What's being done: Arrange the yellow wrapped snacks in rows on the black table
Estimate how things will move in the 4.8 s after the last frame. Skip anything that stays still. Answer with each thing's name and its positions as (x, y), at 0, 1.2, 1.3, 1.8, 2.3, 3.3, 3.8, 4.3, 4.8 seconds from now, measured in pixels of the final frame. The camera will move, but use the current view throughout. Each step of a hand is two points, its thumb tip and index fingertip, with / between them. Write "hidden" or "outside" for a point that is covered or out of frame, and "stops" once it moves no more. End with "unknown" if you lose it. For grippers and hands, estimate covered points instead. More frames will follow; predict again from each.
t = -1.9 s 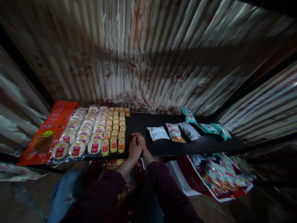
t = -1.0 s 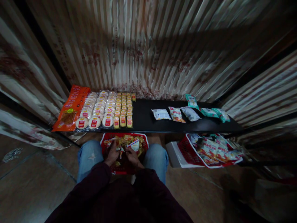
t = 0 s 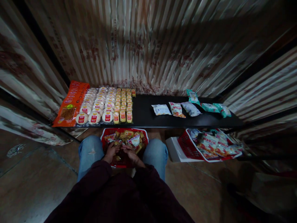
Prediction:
yellow wrapped snack with red label: (118, 144) (126, 145) (125, 146) (123, 147) (123, 145) (125, 143) (129, 143) (135, 138) (142, 124)
left hand: (119, 145)/(118, 144) (123, 149)/(123, 146) (124, 149)/(123, 146) (123, 148)/(121, 146) (123, 147)/(122, 146) (125, 151)/(122, 147) (127, 150)/(126, 145) (130, 146)/(132, 141) (139, 134)/(140, 127)
right hand: (122, 150)/(122, 147) (127, 145)/(126, 144) (127, 145)/(126, 144) (125, 148)/(125, 145) (125, 148)/(126, 145) (124, 148)/(124, 147) (129, 145)/(130, 143) unknown

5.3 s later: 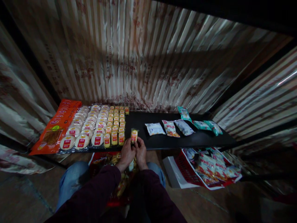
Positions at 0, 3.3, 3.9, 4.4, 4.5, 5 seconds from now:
yellow wrapped snack with red label: (134, 136) (126, 115) stops
left hand: (132, 148)/(132, 139) (136, 139)/(138, 135) (120, 170)/(123, 167) (108, 167)/(109, 156) (109, 167)/(109, 155) (107, 164)/(109, 161)
right hand: (135, 142)/(136, 138) (131, 138)/(127, 136) (122, 167)/(119, 157) (116, 180)/(113, 169) (115, 179)/(112, 170) (109, 192)/(104, 188)

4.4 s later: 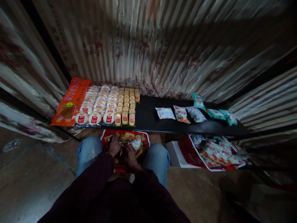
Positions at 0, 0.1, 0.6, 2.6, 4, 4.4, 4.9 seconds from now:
left hand: (119, 144)/(119, 135) (119, 143)/(119, 134) (117, 141)/(119, 139) (124, 154)/(127, 148) (124, 148)/(125, 145) stops
right hand: (125, 154)/(122, 146) (125, 153)/(122, 146) (120, 162)/(115, 159) (130, 148)/(126, 144) (131, 147)/(130, 143) (130, 148)/(130, 144) (129, 147)/(128, 146)

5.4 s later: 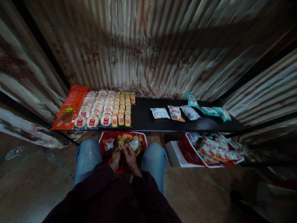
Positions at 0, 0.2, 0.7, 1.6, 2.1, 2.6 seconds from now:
yellow wrapped snack with red label: (122, 144) (121, 144) (124, 143) (135, 140) (139, 129) (139, 118)
right hand: (124, 149)/(124, 145) (124, 149)/(124, 146) (127, 148)/(125, 146) (136, 145)/(138, 141) (141, 134)/(142, 130) (141, 124)/(142, 120)

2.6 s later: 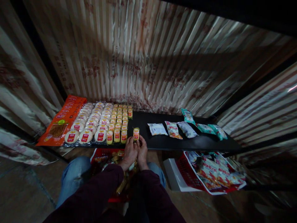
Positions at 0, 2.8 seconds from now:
yellow wrapped snack with red label: (136, 134) (131, 117)
right hand: (138, 141)/(139, 136) (134, 123)/(132, 119)

